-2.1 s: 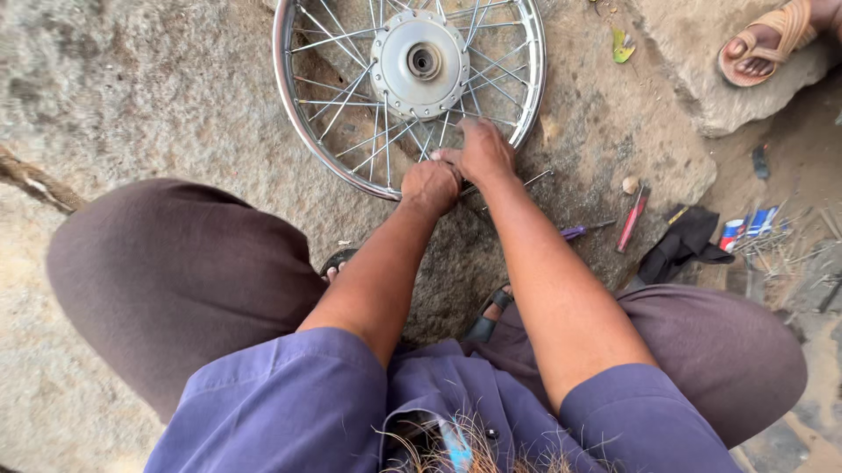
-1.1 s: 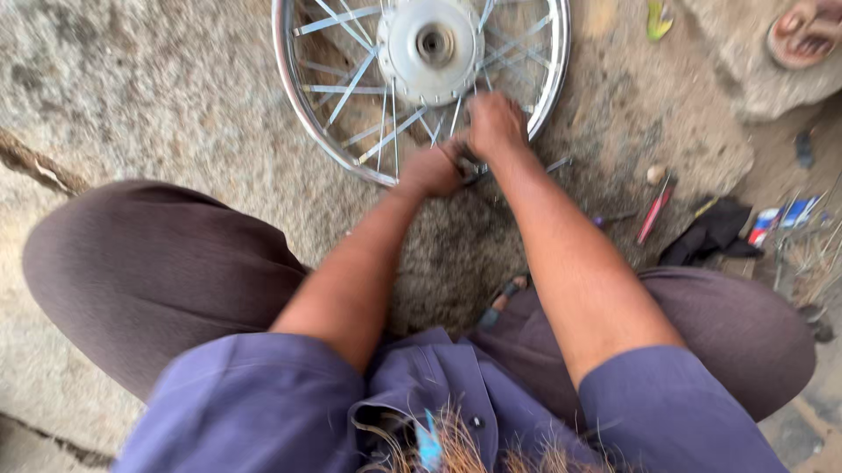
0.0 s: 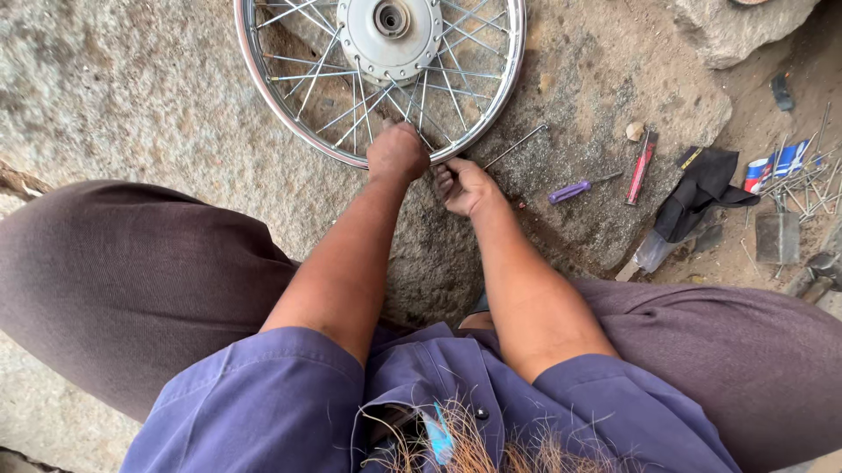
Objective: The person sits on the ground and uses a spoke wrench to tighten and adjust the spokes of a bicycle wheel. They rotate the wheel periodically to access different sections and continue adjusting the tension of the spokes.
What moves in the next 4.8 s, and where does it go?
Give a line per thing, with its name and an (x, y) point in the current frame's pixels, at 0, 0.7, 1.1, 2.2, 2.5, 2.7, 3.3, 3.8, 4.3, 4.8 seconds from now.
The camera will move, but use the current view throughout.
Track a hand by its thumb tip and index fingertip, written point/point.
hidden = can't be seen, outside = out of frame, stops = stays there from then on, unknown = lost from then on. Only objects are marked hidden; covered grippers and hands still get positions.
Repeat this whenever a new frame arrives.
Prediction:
chrome spoked wheel: (383, 32) (384, 33) (398, 27) (379, 48) (357, 46) (358, 33) (391, 50) (373, 30) (373, 19) (374, 15)
small metal spoke wrench: (424, 142) (424, 142) (441, 134) (419, 151) (414, 155) (418, 145) (416, 143) (414, 142) (408, 138) (401, 135)
left hand: (421, 148)/(407, 141) (415, 150)/(405, 143) (425, 158)/(433, 146) (427, 167)/(428, 160) (417, 157)/(422, 157) (413, 161)/(418, 159) (427, 157)/(428, 155) (402, 140)/(404, 127) (389, 126)/(373, 102) (388, 142)/(384, 142)
right hand: (443, 158)/(441, 162) (473, 149)/(472, 151) (475, 131)/(476, 141) (463, 141)/(461, 154) (452, 138)/(459, 150) (452, 136)/(453, 148) (468, 135)/(465, 143) (456, 121)/(455, 133) stops

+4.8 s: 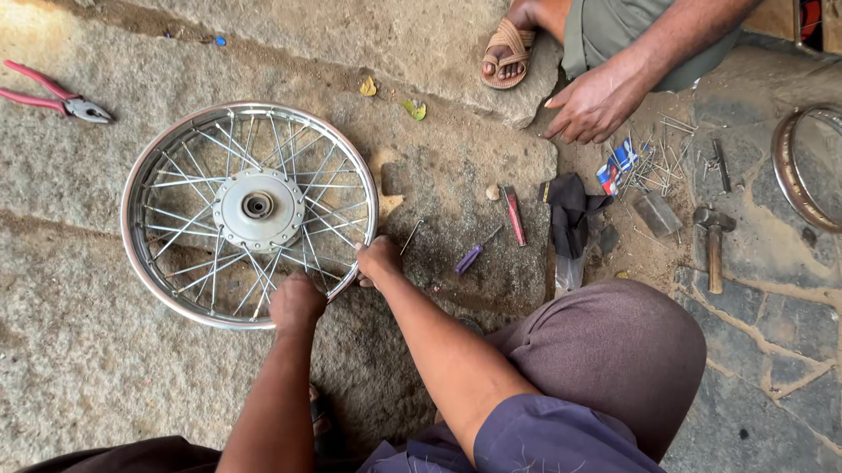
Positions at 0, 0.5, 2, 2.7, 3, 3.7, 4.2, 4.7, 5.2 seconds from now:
chrome spoked wheel: (253, 213) (272, 214) (278, 209) (270, 201) (268, 202) (279, 208) (282, 202) (276, 208) (263, 202)
small metal spoke wrench: (320, 282) (343, 277) (344, 273) (342, 264) (343, 264) (346, 265) (348, 266) (357, 263) (351, 263)
left hand: (311, 294)/(308, 295) (329, 293)/(328, 293) (337, 283)/(340, 282) (340, 285)/(339, 280) (339, 286)/(340, 278) (294, 275)/(291, 265) (345, 274)/(346, 264) (348, 274)/(345, 268) (354, 276)/(351, 278)
right hand: (359, 247)/(363, 260) (370, 250)/(376, 254) (377, 231)/(388, 233) (378, 226)/(386, 226) (374, 225)/(383, 225) (377, 226)/(388, 225) (383, 228)/(399, 233) (377, 239)/(383, 253) (370, 241)/(375, 253)

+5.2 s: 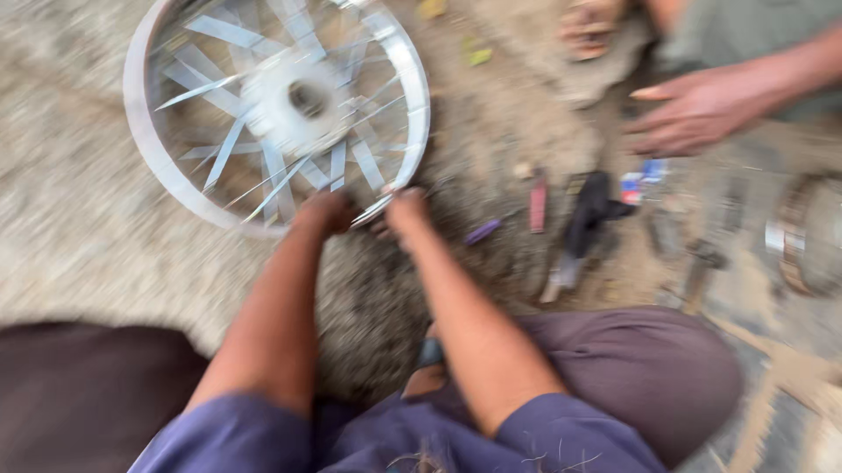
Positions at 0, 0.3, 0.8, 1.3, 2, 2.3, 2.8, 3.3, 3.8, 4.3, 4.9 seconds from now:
chrome spoked wheel: (283, 105) (272, 101) (275, 119) (272, 109) (276, 116) (266, 120) (301, 123) (291, 110) (269, 107) stops
small metal spoke wrench: (353, 203) (348, 202) (349, 212) (349, 210) (349, 209) hidden hidden hidden (331, 207) (332, 209) hidden
left hand: (354, 218)/(348, 219) (347, 216)/(348, 213) (342, 209)/(337, 206) (338, 215)/(330, 212) (348, 207)/(333, 205) (344, 210)/(340, 211) (342, 203)/(345, 196) (338, 222)/(325, 218) (330, 215)/(313, 210) (332, 221)/(313, 216) (307, 198)/(295, 201)

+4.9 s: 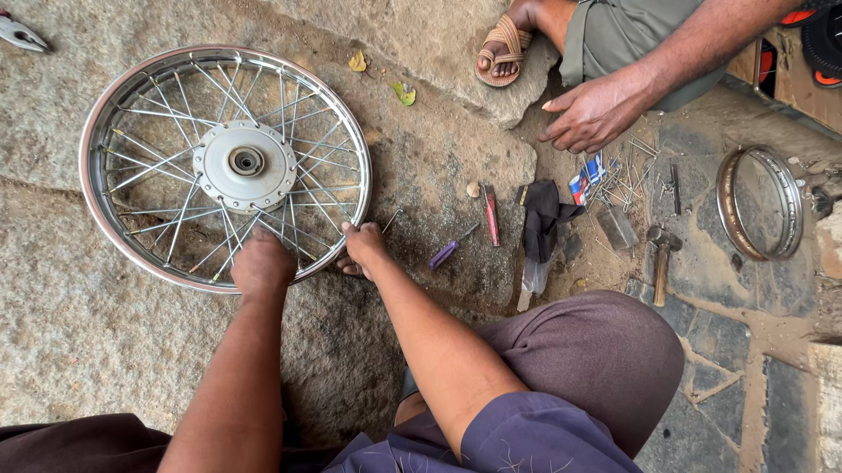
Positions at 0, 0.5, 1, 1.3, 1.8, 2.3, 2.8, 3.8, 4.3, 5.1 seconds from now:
chrome spoked wheel: (230, 168) (235, 170) (233, 169) (257, 161) (260, 161) (264, 167) (269, 166) (259, 168) (255, 169) (265, 167)
left hand: (279, 247)/(269, 251) (277, 244)/(278, 263) (298, 258)/(285, 255) (302, 251)/(298, 244) (317, 249)/(296, 241) (301, 252)/(293, 241) (282, 219)/(269, 223) (300, 253)/(304, 256) (275, 235)/(270, 225) (304, 248)/(287, 241)
right hand: (347, 225)/(359, 233) (349, 225)/(364, 229) (351, 226)/(355, 237) (364, 215)/(367, 225) (367, 210)/(372, 222) (367, 211)/(376, 219) (370, 209)/(383, 216) (374, 192)/(378, 205) (349, 216)/(383, 196) (369, 215)/(390, 201)

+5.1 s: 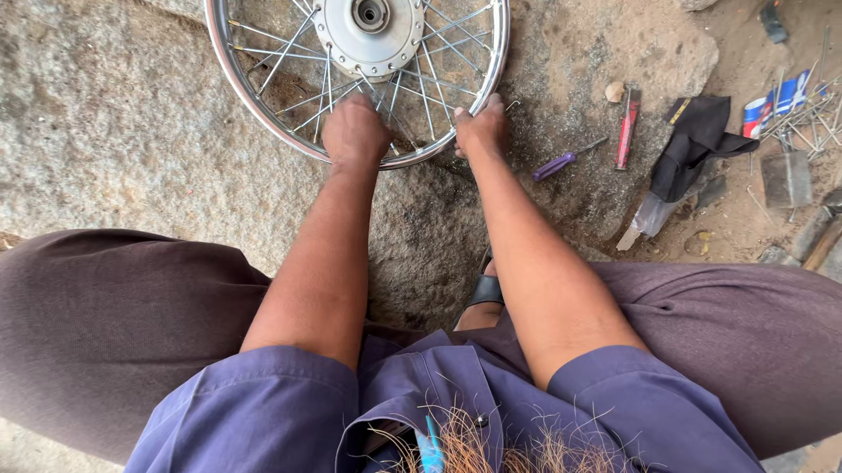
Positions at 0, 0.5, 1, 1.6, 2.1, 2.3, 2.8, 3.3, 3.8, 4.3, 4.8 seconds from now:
small metal spoke wrench: hidden (408, 139) (413, 143) (421, 146) (415, 136) (415, 134) (426, 145) (416, 141) (406, 138) stops
left hand: (385, 130)/(370, 118) (387, 153)/(396, 147) (399, 156)/(392, 149) (412, 142)/(400, 142) (410, 143)/(402, 145) (414, 144)/(402, 150) (419, 146)/(409, 146) (386, 121)/(385, 113) (389, 133)/(385, 126) (391, 135)/(382, 126) (405, 147)/(400, 142)
right hand: (460, 111)/(486, 101) (463, 107)/(486, 98) (465, 103)/(499, 83) (468, 97)/(496, 74) (469, 96)/(502, 69) (471, 96)/(504, 70) (456, 122)/(472, 112) (455, 124)/(475, 111) (455, 117)/(470, 109) stops

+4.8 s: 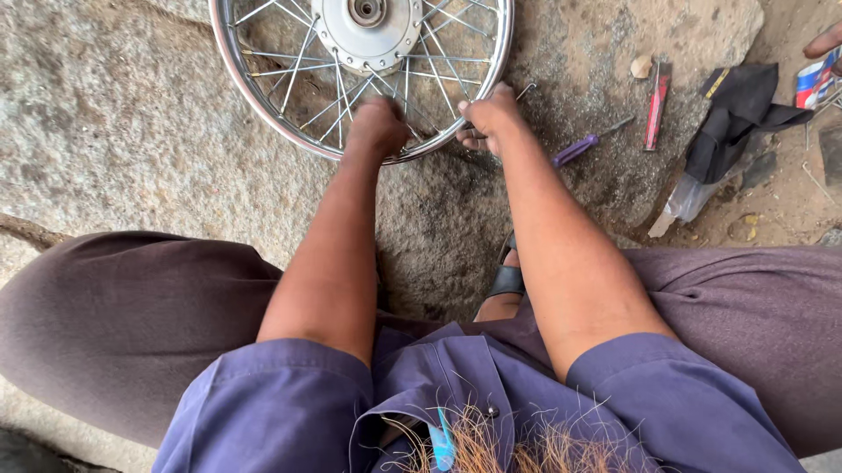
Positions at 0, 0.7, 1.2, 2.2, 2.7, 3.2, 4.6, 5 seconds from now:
chrome spoked wheel: (363, 21) (363, 32) stops
left hand: (413, 142)/(408, 137) (405, 117)/(396, 123) (373, 113)/(375, 133) (381, 140)/(386, 133) (388, 128)/(388, 125) (403, 135)/(397, 151) (401, 148)/(402, 146) (410, 145)/(412, 133)
right hand: (462, 108)/(477, 99) (460, 108)/(469, 105) (462, 107)/(472, 107) (462, 112)/(468, 111) (490, 82)/(497, 76) (490, 78)/(492, 74) (482, 84)/(488, 81) (462, 98)/(498, 81)

